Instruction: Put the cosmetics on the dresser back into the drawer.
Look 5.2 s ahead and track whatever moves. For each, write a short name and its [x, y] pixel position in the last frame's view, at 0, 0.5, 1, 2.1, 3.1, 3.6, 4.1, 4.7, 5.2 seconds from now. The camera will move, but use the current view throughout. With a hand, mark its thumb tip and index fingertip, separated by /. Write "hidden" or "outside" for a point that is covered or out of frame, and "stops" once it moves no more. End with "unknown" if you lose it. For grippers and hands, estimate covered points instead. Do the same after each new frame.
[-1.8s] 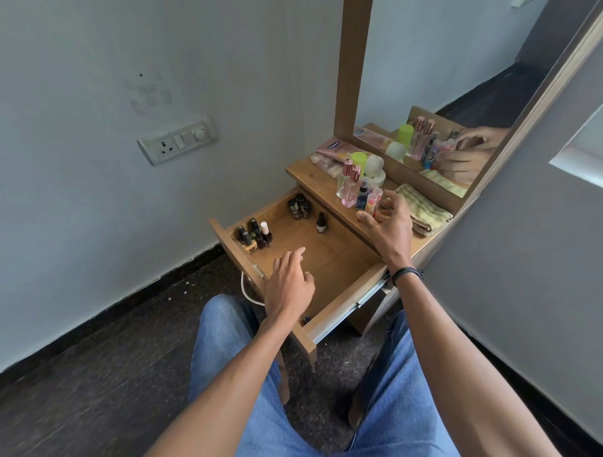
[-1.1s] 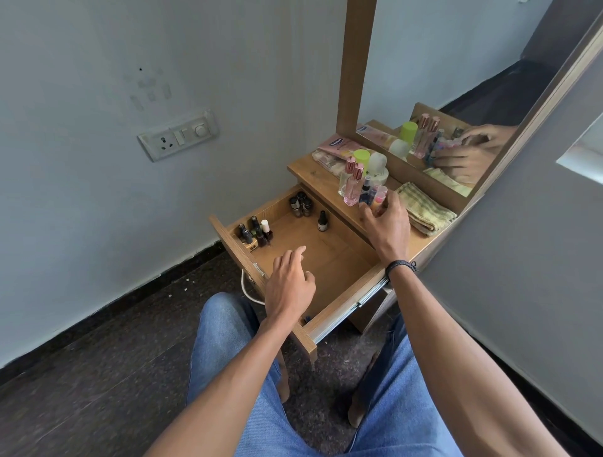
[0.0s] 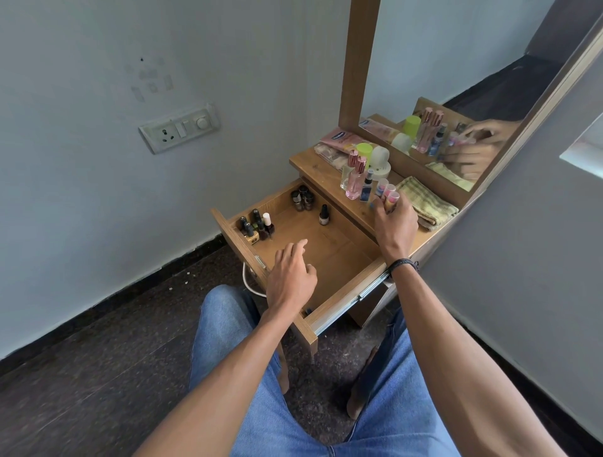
bunch of pastel lip balm tubes: [387, 195] [326, 245] [284, 250] [271, 263] stops
left hand: [306, 263]/[303, 237] [302, 249]/[297, 226] [284, 253]/[286, 243] [272, 256]/[280, 250] [261, 248]/[276, 255] [264, 247]/[276, 252] [266, 248]/[276, 252] [258, 243]/[275, 248] [286, 235]/[297, 229]
right hand: [377, 198]/[382, 204] [320, 247]/[325, 249] [282, 259]/[288, 259] [282, 275]/[275, 260] [293, 275]/[274, 275] [291, 274]/[273, 271] [295, 274]/[276, 266] [301, 265]/[284, 259] [357, 218]/[350, 212]

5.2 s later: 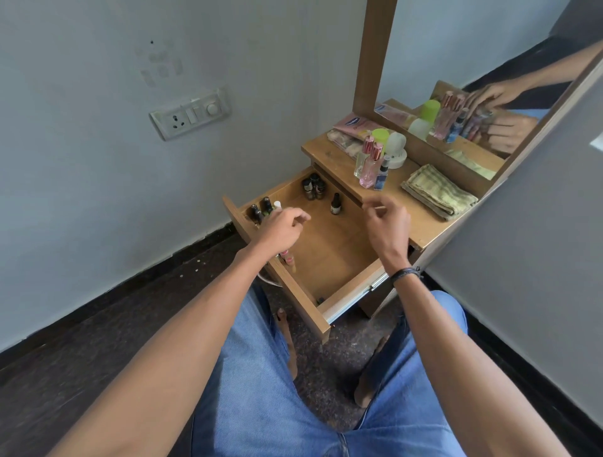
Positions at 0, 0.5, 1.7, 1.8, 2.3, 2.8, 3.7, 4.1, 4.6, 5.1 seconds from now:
pink perfume bottle: [371, 168] [371, 168] [359, 178] [352, 182] [317, 234] [319, 255] [316, 285] stops
small dark blue bottle: [382, 174] [382, 174] [376, 182] [370, 185] [341, 259] [334, 274] [329, 292] stops
left hand: [298, 224]/[309, 218] [356, 185]/[347, 169] [365, 185]/[353, 184] [358, 190]/[349, 190] [317, 241]/[309, 241] [318, 258]/[309, 257] [321, 280]/[307, 279] [312, 275]/[318, 273] [301, 275]/[318, 272] [300, 275]/[317, 273]
right hand: [371, 207]/[363, 200] [384, 186]/[395, 164] [369, 195]/[366, 183] [364, 200]/[361, 187] [339, 272]/[342, 265] [335, 278]/[342, 276] [321, 294]/[325, 295] stops

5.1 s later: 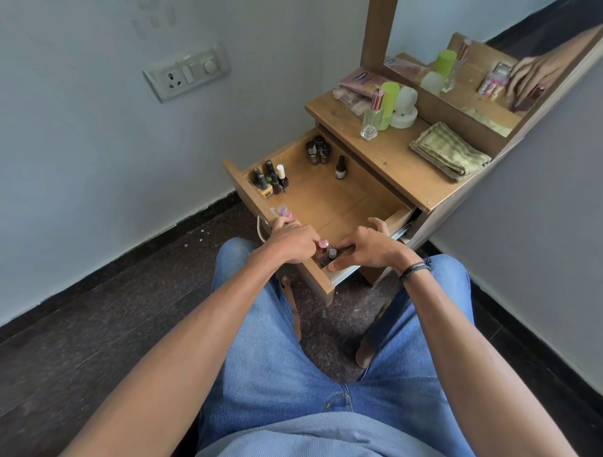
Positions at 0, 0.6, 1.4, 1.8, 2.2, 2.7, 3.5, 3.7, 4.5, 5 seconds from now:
clear perfume bottle with pink cap: [372, 116] [372, 116] [371, 119] [371, 119] [356, 201] [345, 237] [341, 246] stops
left hand: [303, 238]/[320, 237] [308, 238]/[323, 238] [312, 219]/[323, 216] [306, 221]/[321, 216] [307, 218]/[321, 211] [316, 223]/[330, 220] [317, 226]/[328, 229] [315, 224]/[325, 229] [308, 223]/[325, 227] [326, 176]/[340, 161]
right hand: [327, 260]/[330, 256] [331, 266]/[330, 236] [363, 126]/[388, 119] [369, 131]/[383, 130] [346, 206]/[355, 199] [336, 241]/[348, 237] [339, 245]/[348, 245] [338, 245]/[348, 247] [346, 251]/[342, 234] [393, 144]/[393, 134]

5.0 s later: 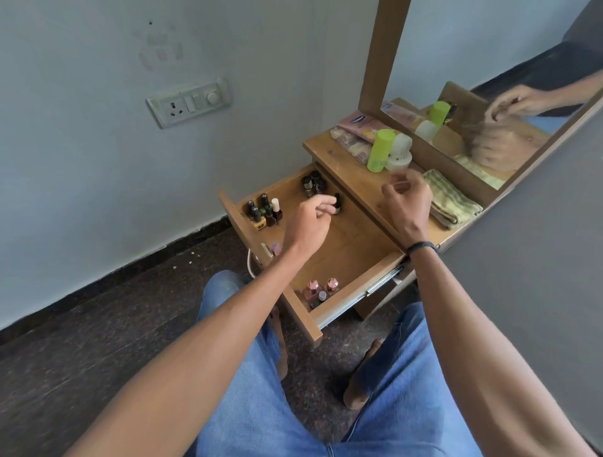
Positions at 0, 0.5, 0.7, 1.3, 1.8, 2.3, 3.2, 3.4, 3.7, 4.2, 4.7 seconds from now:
lime green bottle: [381, 151] [381, 151] [381, 148] [365, 161] [334, 193] [340, 213] [342, 209] stops
pink Vaseline lotion tube: [370, 130] [370, 130] [370, 130] [370, 130] [370, 130] [370, 130] [370, 130] [370, 130] [370, 130] [372, 129] [333, 178]
left hand: [320, 216]/[334, 201] [357, 178]/[368, 148] [359, 181]/[372, 151] [343, 185]/[355, 158] [325, 204]/[329, 187] [325, 232]/[335, 210] [323, 216]/[326, 196] [327, 198]/[331, 176] [341, 188]/[344, 163] [341, 183]/[344, 158] [274, 177]/[267, 159]
right hand: [387, 188]/[388, 178] [376, 164]/[391, 154] [376, 165]/[388, 157] [361, 172]/[373, 158] [331, 204]/[344, 190] [346, 221]/[344, 222] [361, 210]/[350, 213] [393, 175]/[382, 178] [398, 159]/[410, 145] [387, 152]/[395, 129] [344, 210]/[360, 182]

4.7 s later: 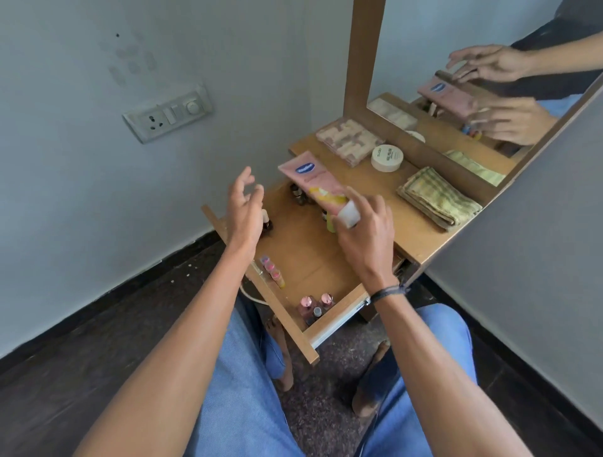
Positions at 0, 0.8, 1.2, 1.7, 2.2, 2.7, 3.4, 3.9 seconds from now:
pink Vaseline lotion tube: [319, 187] [305, 251] [302, 259] [298, 261] [298, 262] [302, 266] stops
clear flat makeup case: [350, 141] [350, 141] [350, 141] [350, 141] [350, 141] [350, 141] [337, 136] [337, 139]
left hand: [258, 189]/[249, 170] [277, 240]/[278, 227] [278, 249]/[283, 235] stops
right hand: [334, 219]/[349, 189] [310, 276]/[323, 251] [305, 282]/[316, 257] [302, 279]/[312, 267] [302, 277]/[310, 268] [330, 218]/[327, 218] [337, 156]/[358, 139] [339, 165]/[350, 139]

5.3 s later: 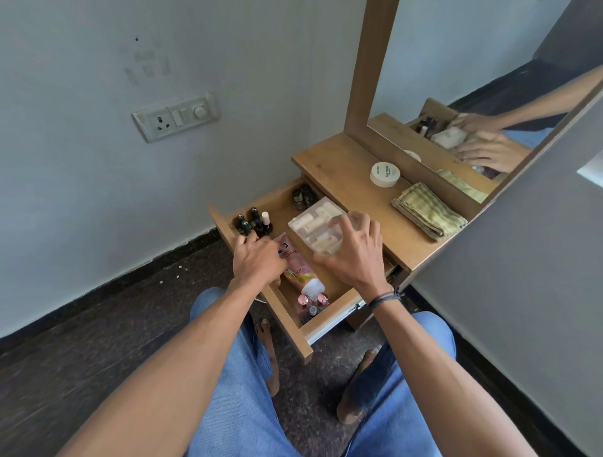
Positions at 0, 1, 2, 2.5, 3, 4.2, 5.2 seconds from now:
clear flat makeup case: [320, 227] [336, 263] stops
round white cream jar: [384, 174] [384, 174] [384, 174] [384, 174] [380, 174] [297, 226] [299, 226]
right hand: [312, 256]/[335, 226] [321, 285]/[347, 258] [327, 291]/[348, 257] [336, 280]/[347, 257] [375, 185]/[382, 168] [291, 234]/[298, 223] [300, 232]/[309, 228]

